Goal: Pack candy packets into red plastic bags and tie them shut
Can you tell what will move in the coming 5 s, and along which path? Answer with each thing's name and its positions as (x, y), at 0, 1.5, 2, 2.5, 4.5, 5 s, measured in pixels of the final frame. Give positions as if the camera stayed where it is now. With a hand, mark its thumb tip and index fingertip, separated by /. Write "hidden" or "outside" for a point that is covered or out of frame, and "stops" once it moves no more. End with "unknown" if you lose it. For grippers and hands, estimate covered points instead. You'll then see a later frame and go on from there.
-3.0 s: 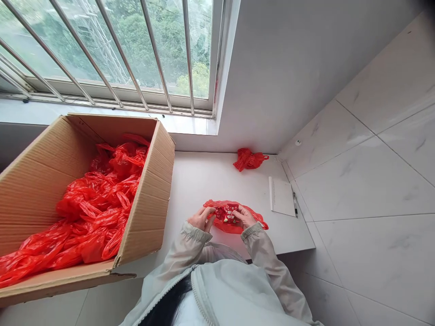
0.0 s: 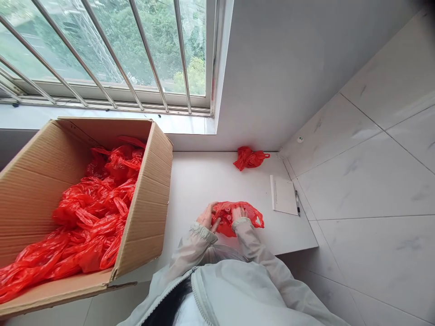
red plastic bag: (230, 218) (231, 218) (232, 218) (232, 217) (224, 219) (222, 240)
left hand: (217, 218)/(221, 205) (212, 214)/(219, 212) (212, 219)/(208, 208) (214, 210)/(213, 213) (215, 212)/(214, 213) unknown

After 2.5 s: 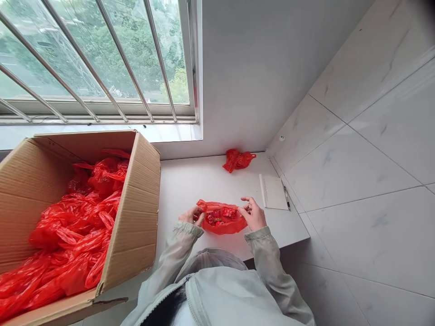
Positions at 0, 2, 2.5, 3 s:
red plastic bag: (222, 218) (214, 221) (212, 241) (208, 237)
right hand: (240, 210)/(240, 202) (229, 221)/(226, 222) (209, 235)/(205, 228) (216, 236)/(216, 236)

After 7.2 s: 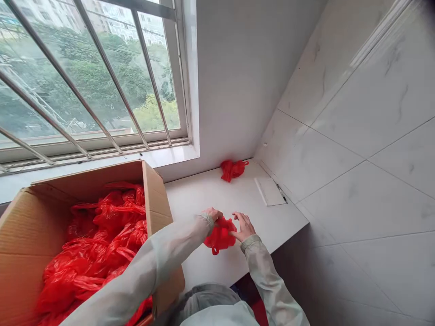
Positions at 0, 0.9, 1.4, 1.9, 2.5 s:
red plastic bag: (220, 235) (224, 225) (226, 218) (225, 228) (220, 237)
left hand: (229, 220)/(227, 219) (225, 218)/(222, 218) (227, 204)/(226, 209) (234, 222)/(230, 221) (231, 226)/(231, 224)
right hand: (232, 231)/(228, 218) (231, 221)/(229, 215) (238, 213)/(233, 214) (228, 227)/(226, 225) (235, 233)/(234, 228)

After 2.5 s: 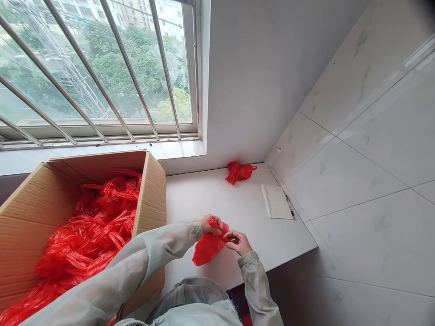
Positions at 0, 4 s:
left hand: (223, 234)/(223, 231) (37, 290)/(49, 269)
right hand: (226, 243)/(226, 237) (74, 217)/(67, 213)

